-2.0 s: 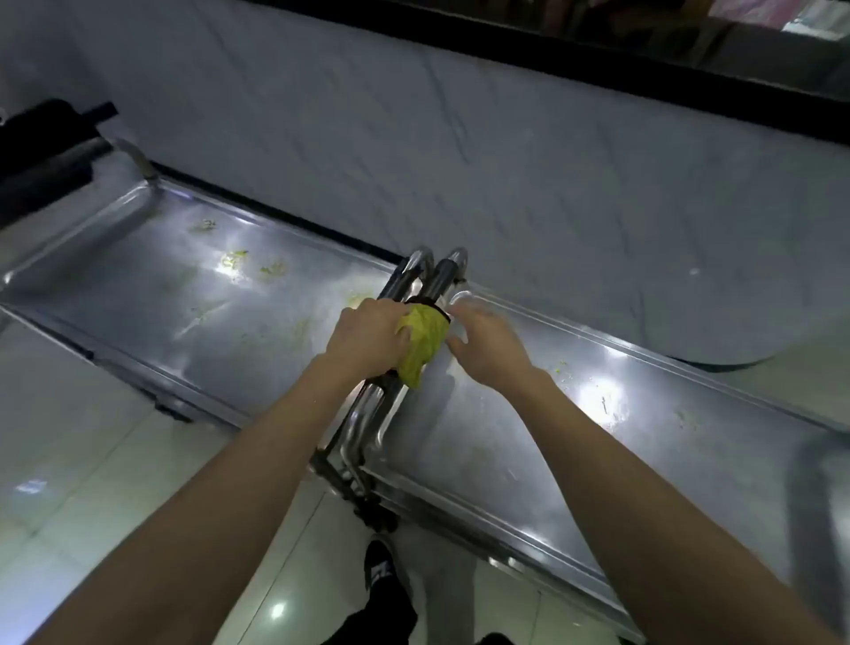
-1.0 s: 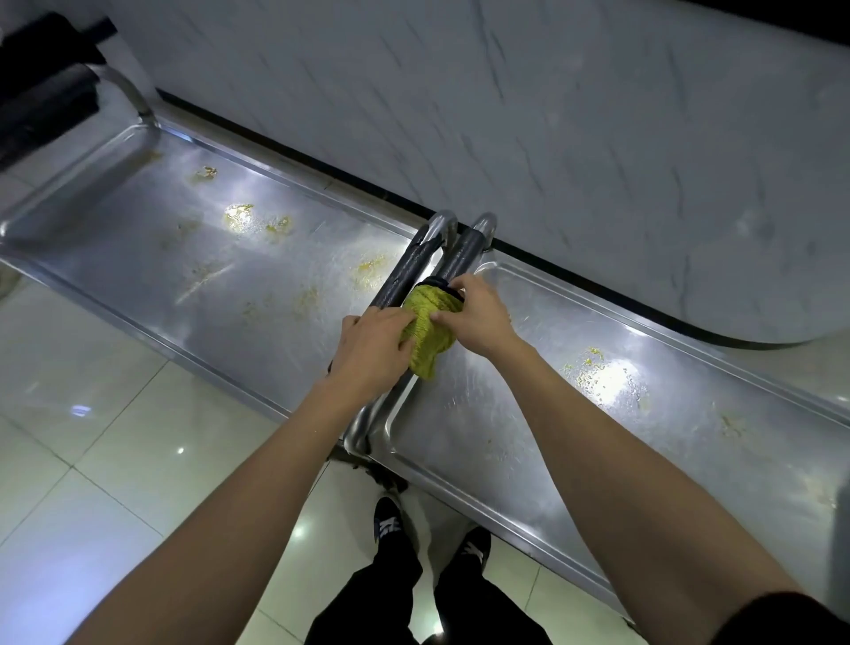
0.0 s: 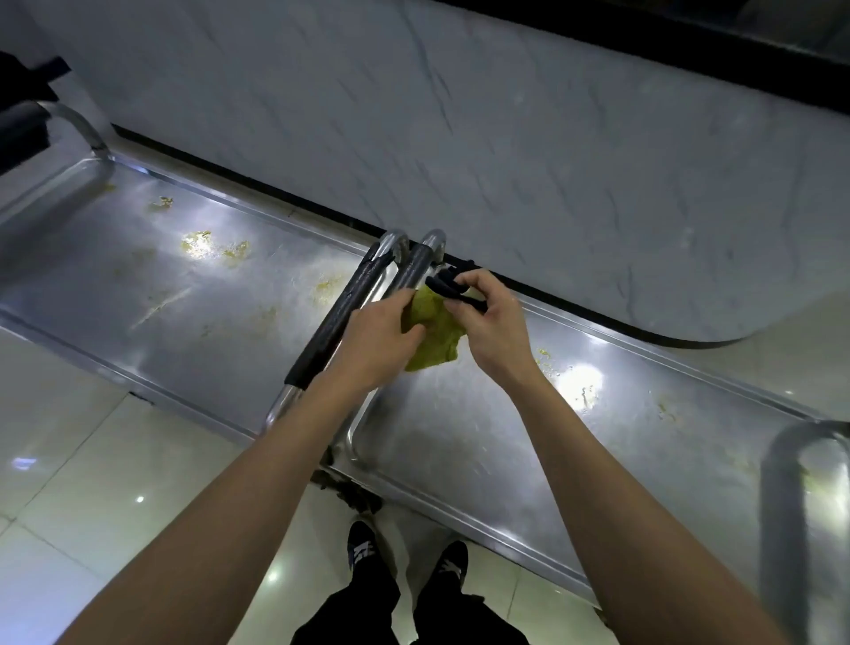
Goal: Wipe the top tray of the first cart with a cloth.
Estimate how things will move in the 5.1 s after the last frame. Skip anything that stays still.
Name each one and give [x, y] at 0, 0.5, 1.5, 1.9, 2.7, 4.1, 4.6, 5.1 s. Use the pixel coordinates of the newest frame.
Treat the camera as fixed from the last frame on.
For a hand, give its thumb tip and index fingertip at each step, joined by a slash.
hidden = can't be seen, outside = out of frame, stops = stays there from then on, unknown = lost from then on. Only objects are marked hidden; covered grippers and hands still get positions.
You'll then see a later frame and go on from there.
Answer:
yellow-green cloth with black trim: [434, 322] [508, 344] [498, 347] [519, 330] [484, 342] [536, 332] [624, 373] [550, 342]
left hand: [424, 325]/[426, 307] [500, 330]/[507, 315] [488, 343]/[498, 325] [464, 345]/[468, 333] [433, 347]/[434, 332] [488, 335]/[487, 327] [521, 359]/[520, 349] [461, 336]/[463, 330]
right hand: [447, 300]/[446, 290] [522, 342]/[549, 303] [481, 376]/[509, 332] [502, 348]/[522, 318] [466, 347]/[476, 323] [530, 334]/[539, 310] [617, 384]/[625, 346] [532, 342]/[542, 320]

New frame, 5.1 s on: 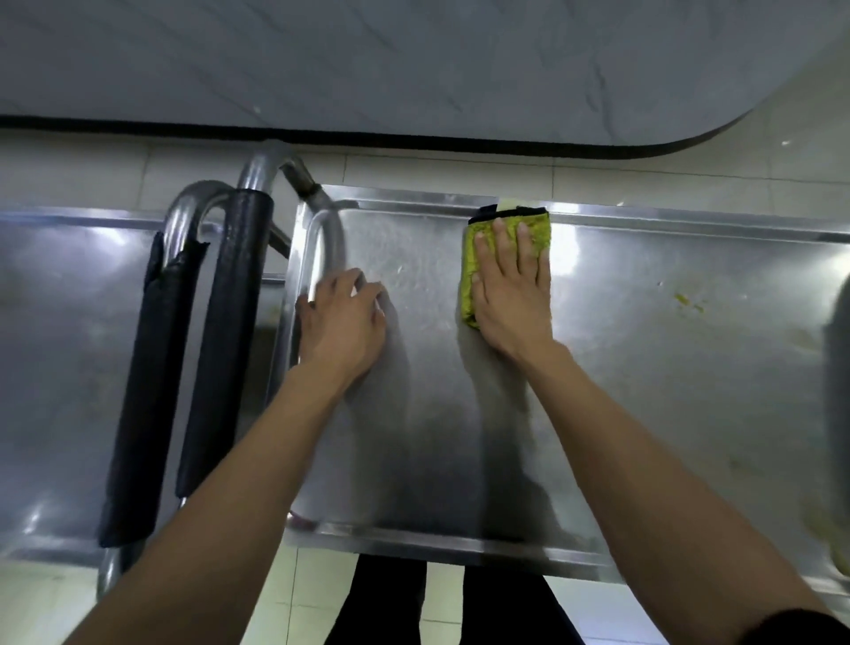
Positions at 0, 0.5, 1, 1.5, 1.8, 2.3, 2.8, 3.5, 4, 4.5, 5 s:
yellow-green cloth with black trim: [505, 263] [385, 242] [529, 254] [641, 260] [576, 273] [452, 286] [361, 293] [351, 307] [511, 336] [615, 351] [497, 356]
left hand: [375, 306]/[377, 291] [376, 326]/[364, 301] [418, 300]/[399, 279] [490, 311]/[500, 282] [476, 307]/[485, 282] [345, 338]/[344, 312] [282, 362]/[276, 334] [297, 370]/[278, 333] [421, 371]/[420, 345] [454, 385]/[447, 349] [356, 409]/[341, 372]
right hand: [479, 274]/[486, 232] [360, 258]/[353, 223] [509, 261]/[515, 218] [620, 264]/[629, 224] [552, 282]/[557, 240] [426, 300]/[427, 256] [335, 308]/[329, 266] [333, 321]/[327, 277] [492, 344]/[494, 299] [588, 359]/[600, 313] [472, 369]/[476, 322]

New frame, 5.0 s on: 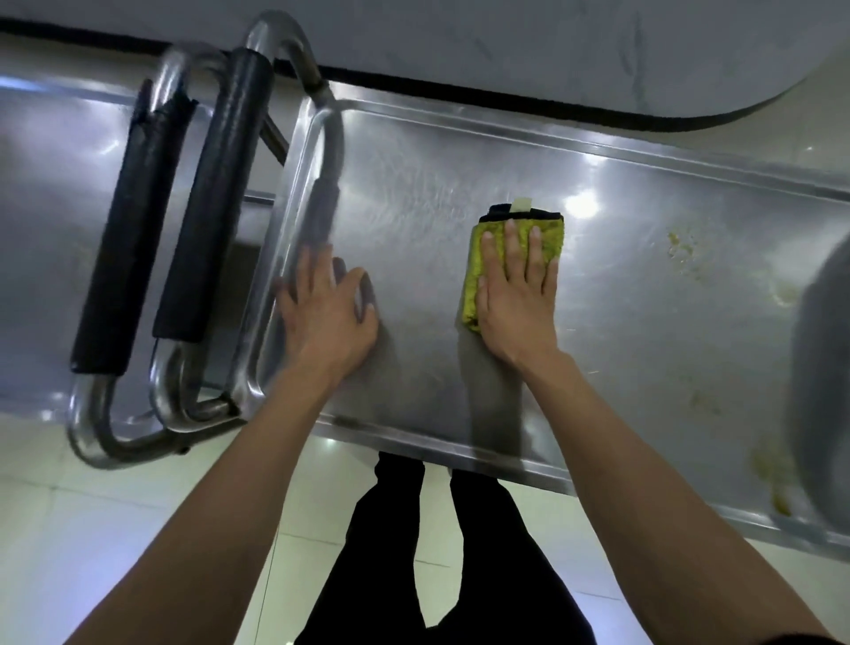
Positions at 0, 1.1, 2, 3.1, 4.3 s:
yellow-green cloth with black trim: [513, 269] [297, 229] [599, 328] [345, 295] [505, 335]
left hand: [369, 306]/[357, 270] [263, 307]/[258, 281] [461, 332]/[455, 313] [246, 351]/[242, 331] [433, 347]/[431, 323]
right hand: [486, 279]/[496, 233] [277, 247]/[272, 204] [574, 335]/[589, 290] [317, 310]/[318, 265] [483, 345]/[492, 300]

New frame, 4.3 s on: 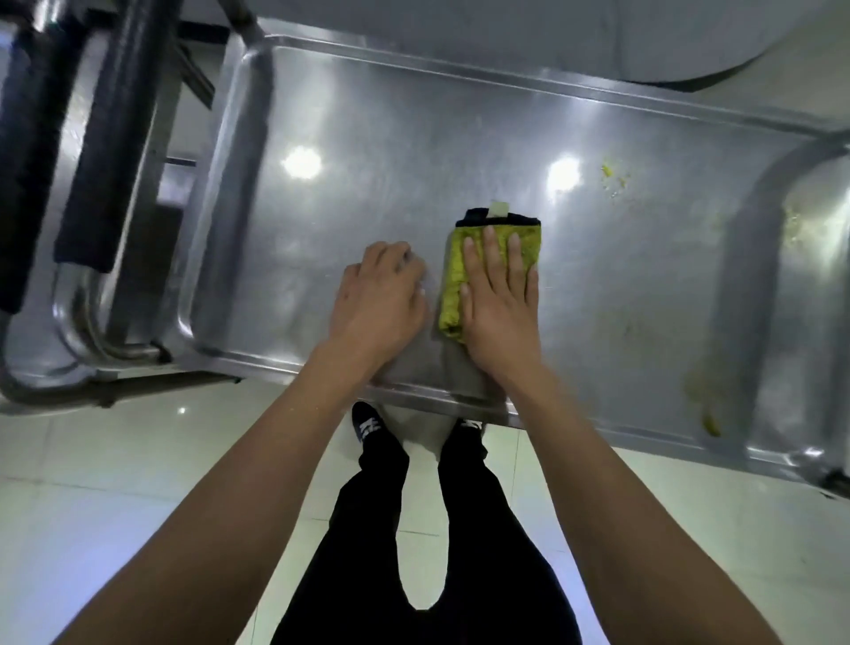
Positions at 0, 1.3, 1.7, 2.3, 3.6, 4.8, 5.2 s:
yellow-green cloth with black trim: [490, 275] [343, 287] [225, 263] [341, 311] [295, 332] [500, 310] [560, 286]
left hand: [418, 287]/[416, 266] [233, 329]/[242, 323] [185, 351]/[194, 347] [270, 357]/[275, 356] [199, 405]/[205, 383] [423, 346]/[416, 309] [507, 297]/[497, 250]
right hand: [469, 287]/[476, 240] [315, 307]/[319, 260] [188, 301]/[201, 251] [317, 325]/[320, 279] [271, 357]/[266, 307] [481, 318]/[485, 272] [535, 295]/[542, 251]

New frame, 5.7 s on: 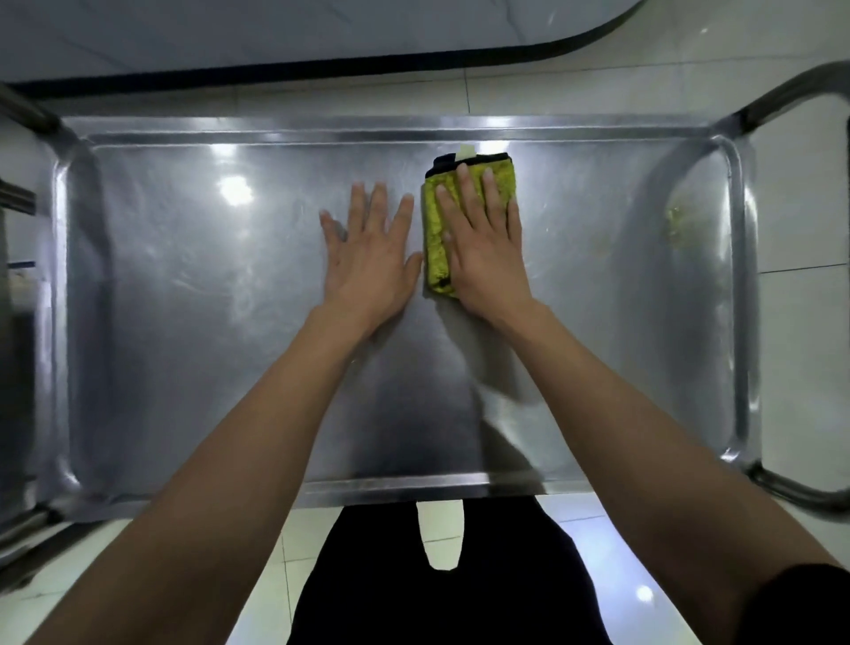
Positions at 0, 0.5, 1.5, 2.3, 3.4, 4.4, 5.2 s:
yellow-green cloth with black trim: [470, 223] [494, 182] [664, 192] [510, 235] [631, 287] [667, 357] [587, 388]
left hand: [418, 246]/[402, 195] [430, 213]/[414, 184] [488, 220]/[477, 182] [441, 260]/[429, 218] [500, 315]/[496, 272] [537, 380]/[531, 342] [468, 427]/[463, 391]
right hand: [450, 232]/[448, 186] [475, 189]/[470, 143] [643, 193]/[651, 151] [491, 246]/[495, 196] [599, 293]/[616, 245] [648, 361]/[661, 312] [556, 396]/[574, 349]

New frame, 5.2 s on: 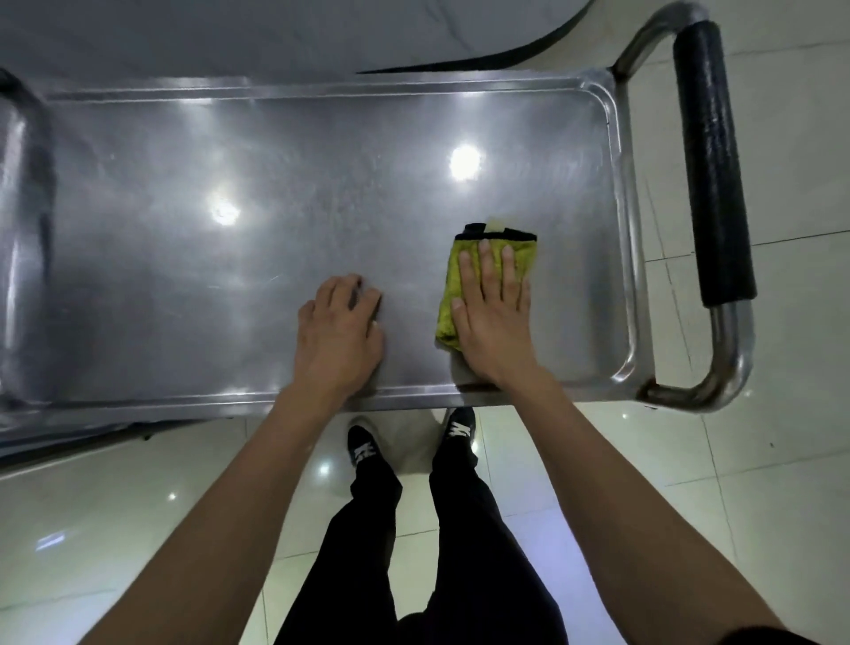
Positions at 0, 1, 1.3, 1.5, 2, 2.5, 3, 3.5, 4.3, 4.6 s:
yellow-green cloth with black trim: [486, 289] [564, 345] [617, 349] [610, 359] [607, 357] [606, 308] [594, 211] [569, 100] [561, 90] [570, 82]
left hand: [373, 324]/[371, 296] [451, 368]/[453, 349] [455, 376]/[460, 352] [456, 382]/[459, 349] [454, 374]/[457, 350] [517, 244]/[520, 215] [506, 199]/[507, 161] [506, 193]/[510, 153] [506, 196]/[508, 159] [505, 197]/[508, 160]
right hand: [459, 298]/[472, 253] [543, 370]/[550, 315] [591, 366]/[605, 315] [579, 369]/[606, 326] [577, 364]/[609, 327] [573, 306]/[609, 275] [560, 213]/[594, 175] [543, 96]/[565, 56] [561, 79]/[601, 71] [531, 91]/[561, 56]

